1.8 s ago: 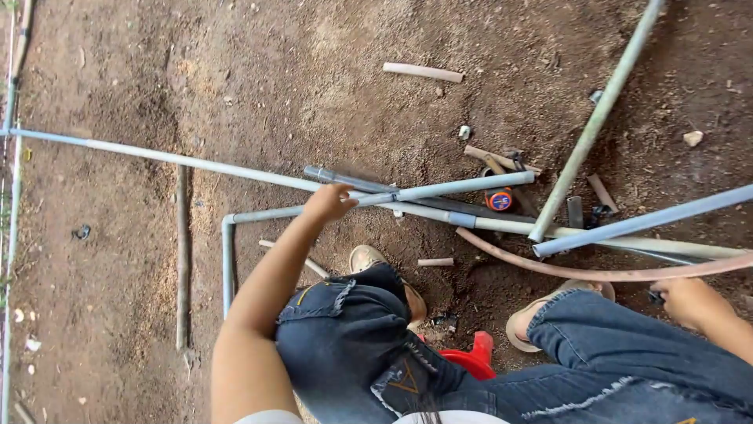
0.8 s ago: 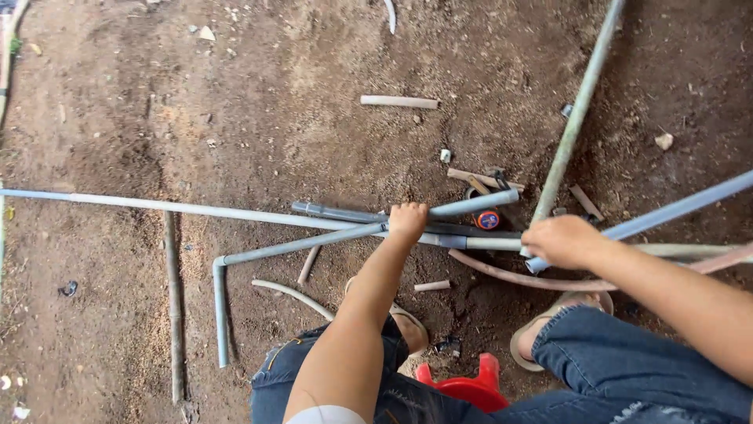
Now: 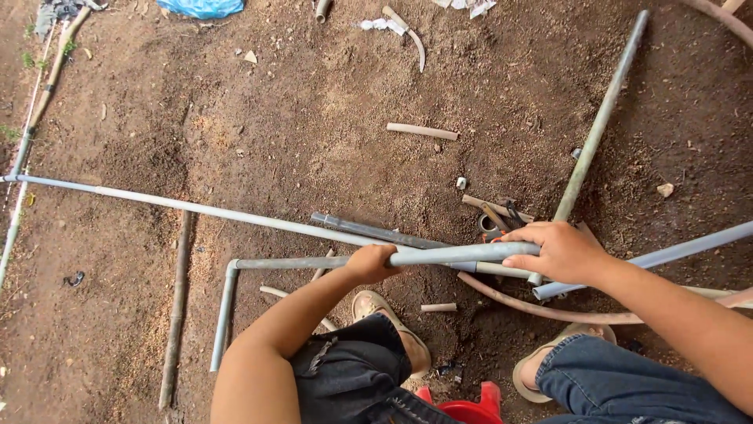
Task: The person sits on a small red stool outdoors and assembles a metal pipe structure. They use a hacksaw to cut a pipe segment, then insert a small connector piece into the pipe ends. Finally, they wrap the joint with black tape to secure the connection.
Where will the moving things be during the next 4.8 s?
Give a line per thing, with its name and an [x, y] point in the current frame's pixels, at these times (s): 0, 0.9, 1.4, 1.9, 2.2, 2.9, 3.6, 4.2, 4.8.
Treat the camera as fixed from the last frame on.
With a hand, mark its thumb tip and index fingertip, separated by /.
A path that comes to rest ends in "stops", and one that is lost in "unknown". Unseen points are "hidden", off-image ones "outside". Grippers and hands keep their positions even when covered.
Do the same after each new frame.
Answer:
L-shaped grey-blue pipe: [371, 259] [374, 248] [380, 265] [378, 275] [384, 275] [382, 274] [383, 271] [376, 266] [388, 262]
long pink hose: [606, 318] [616, 328] [693, 312] [720, 320] [712, 310] [744, 326] [730, 362] outside [677, 207]
left hand: [402, 273]/[394, 261] [460, 259]/[464, 249] [522, 296]/[504, 275] [524, 317]/[514, 298] [533, 322]/[519, 296] [568, 334]/[558, 301] [575, 353]/[576, 315] [514, 311]/[509, 284] [436, 219]/[443, 202]
right hand: [508, 261]/[508, 240] [494, 321]/[494, 304] [599, 313]/[629, 317] [577, 341]/[585, 317] [566, 334]/[584, 320] [596, 343]/[622, 328] [623, 372]/[648, 357] [673, 298]/[690, 306] [566, 218]/[578, 201]

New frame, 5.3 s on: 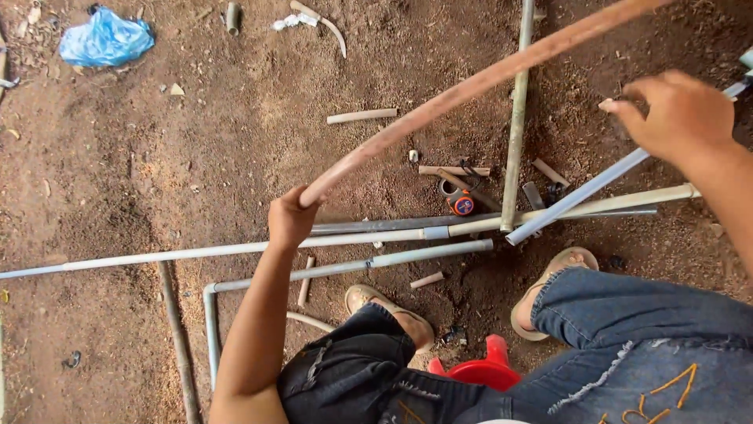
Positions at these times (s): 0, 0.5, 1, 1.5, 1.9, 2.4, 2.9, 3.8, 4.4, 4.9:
long pink hose: [482, 80] [581, 163] [561, 156] [523, 150] [536, 179] [534, 184] [534, 183] [595, 173] [642, 191] [647, 190]
hacksaw blade: [466, 188] [466, 188] [466, 188] [466, 188] [466, 188] [466, 188] [466, 171] [530, 291] [583, 321] [568, 281]
left hand: [320, 201]/[314, 188] [383, 216]/[370, 216] [380, 212]/[368, 195] [398, 169]/[371, 143] [386, 173]/[387, 134] [411, 187]/[401, 167] [404, 194]/[409, 191] [442, 217]/[431, 199] [489, 232]/[469, 219] [494, 238]/[472, 228]
right hand: [604, 103]/[629, 91] [562, 209]/[582, 199] [487, 204]/[492, 207] [492, 189]/[494, 193] [488, 199]/[493, 197] [479, 196]/[483, 194] [475, 189]/[479, 175] [508, 267]/[513, 273] [595, 330]/[559, 308] [583, 323]/[564, 304]

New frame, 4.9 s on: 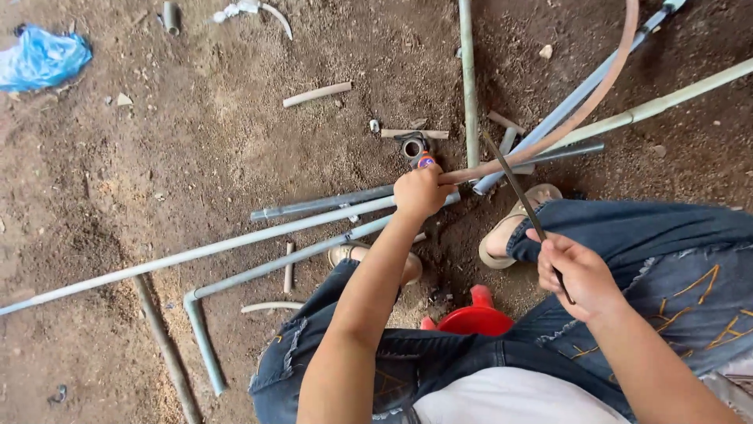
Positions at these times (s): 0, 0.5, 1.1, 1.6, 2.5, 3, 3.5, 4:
long pink hose: [582, 113] [584, 111] [587, 120] [556, 98] [546, 90] [549, 82] [556, 73] [558, 66]
hacksaw blade: [526, 210] [497, 201] [493, 209] [476, 179] [451, 161] [452, 160] [451, 157] [442, 151]
left hand: [456, 187]/[435, 182] [459, 201]/[438, 189] [472, 210]/[465, 201] [458, 194]/[442, 186] [441, 192]/[434, 191] [444, 188]/[436, 190] stops
right hand: [544, 245]/[526, 233] [518, 228]/[499, 232] [498, 252]/[483, 258] [496, 232]/[500, 244] [466, 196]/[470, 213] [477, 213]/[481, 229] [466, 193]/[472, 215] [462, 190]/[464, 206]

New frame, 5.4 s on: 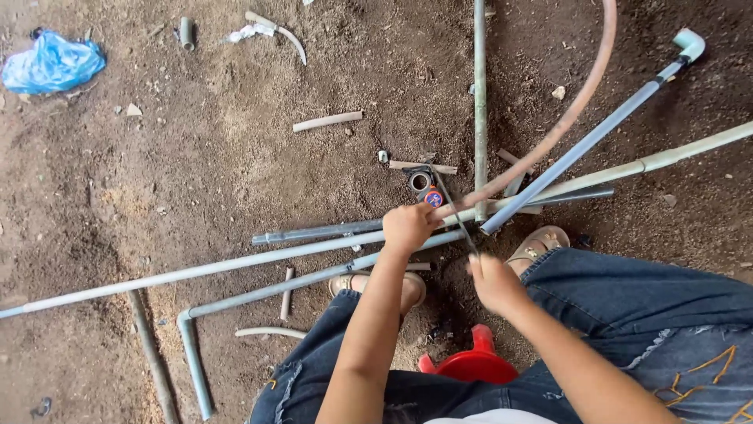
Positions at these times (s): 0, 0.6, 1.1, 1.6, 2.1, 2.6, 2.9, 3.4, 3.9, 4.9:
hacksaw blade: [456, 214] [457, 202] [456, 191] [452, 190] [448, 196] [450, 202] [452, 199] [449, 196] [449, 198] [462, 222]
left hand: [437, 222]/[426, 221] [447, 231]/[436, 225] [452, 233]/[444, 225] [446, 222]/[438, 215] [439, 222]/[431, 216] stops
right hand: [473, 257]/[469, 276] [476, 241]/[470, 261] [470, 223]/[468, 239] [466, 221]/[466, 238] [462, 226]/[458, 243] [467, 235]/[460, 250] [468, 236]/[464, 250] [463, 223]/[460, 242] [462, 223]/[456, 245] [487, 271]/[485, 291]

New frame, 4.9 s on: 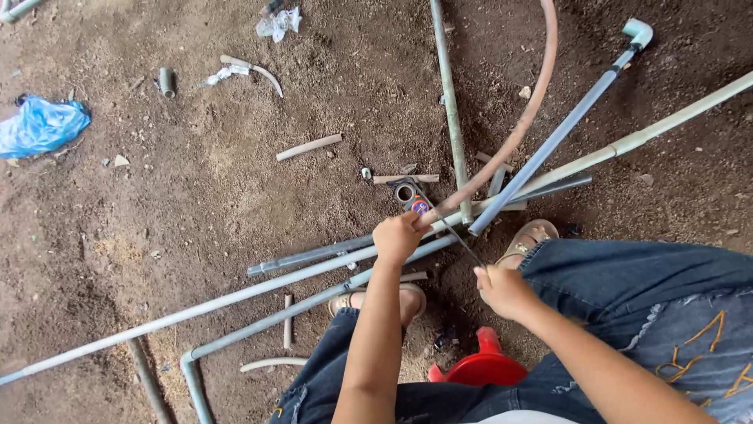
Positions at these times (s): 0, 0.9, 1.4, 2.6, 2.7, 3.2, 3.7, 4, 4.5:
long pink hose: [529, 113] [542, 93] [548, 108] [548, 98] [549, 104] [551, 102] [536, 90] [543, 91] [534, 89]
hacksaw blade: [448, 227] [455, 233] [449, 214] [450, 221] [437, 199] [442, 207] [450, 238] [436, 213] [449, 241]
right hand: [478, 272]/[481, 292] [477, 275]/[478, 291] [473, 249]/[471, 269] [474, 269]/[475, 287] [456, 230]/[458, 248] [458, 239]/[458, 255] [472, 280]/[477, 295] [454, 246]/[456, 263] [470, 280]/[477, 298]

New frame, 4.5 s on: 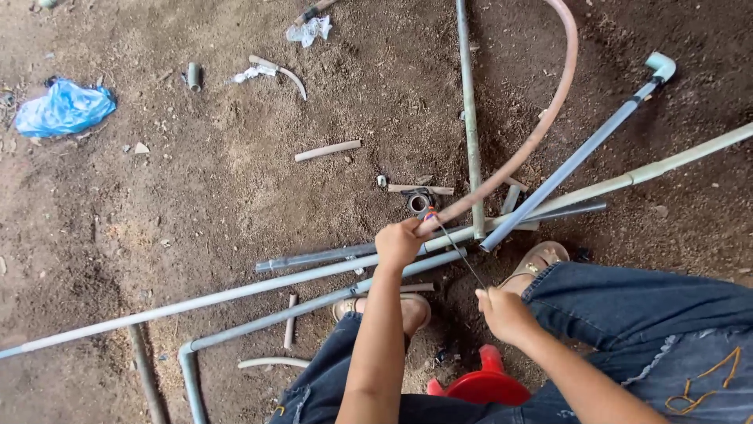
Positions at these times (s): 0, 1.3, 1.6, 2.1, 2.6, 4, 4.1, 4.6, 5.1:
long pink hose: [553, 108] [555, 110] [554, 107] [554, 104] [549, 111] [549, 112] [545, 107] [541, 125] [544, 128]
hacksaw blade: [459, 252] [458, 235] [456, 244] [457, 242] [446, 219] [446, 239] [455, 253] [444, 223] [440, 219]
left hand: [430, 236]/[421, 227] [441, 240]/[433, 233] [431, 236]/[423, 227] [438, 244]/[431, 234] [441, 246]/[437, 237] [432, 241]/[424, 233] [430, 241]/[424, 233] [446, 252]/[439, 244] [441, 252]/[434, 244]
right hand: [479, 293]/[484, 312] [480, 282]/[479, 299] [474, 282]/[470, 299] [472, 282]/[472, 301] [462, 247]/[462, 262] [460, 271]/[461, 296] [468, 287]/[468, 309] [459, 256]/[456, 277] [452, 248]/[454, 270]

